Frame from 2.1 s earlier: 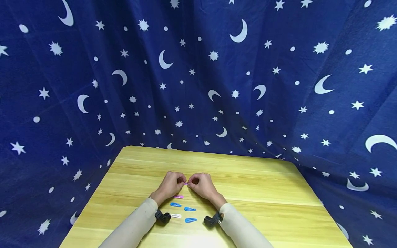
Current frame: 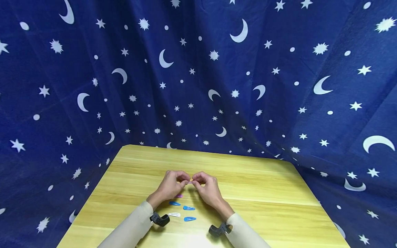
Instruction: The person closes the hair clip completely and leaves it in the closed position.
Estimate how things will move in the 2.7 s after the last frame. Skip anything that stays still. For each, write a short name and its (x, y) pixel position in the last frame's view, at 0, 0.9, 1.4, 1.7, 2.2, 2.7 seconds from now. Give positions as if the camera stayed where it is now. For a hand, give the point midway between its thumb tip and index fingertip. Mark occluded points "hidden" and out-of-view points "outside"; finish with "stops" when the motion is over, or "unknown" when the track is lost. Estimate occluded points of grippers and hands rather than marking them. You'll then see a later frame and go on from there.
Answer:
pink snap hair clip: (190, 182) (193, 186) stops
left hand: (193, 183) (196, 187) (197, 190) (197, 191) (199, 189) (199, 186)
right hand: (196, 182) (200, 187) (203, 191) (204, 192) (204, 189) (203, 187)

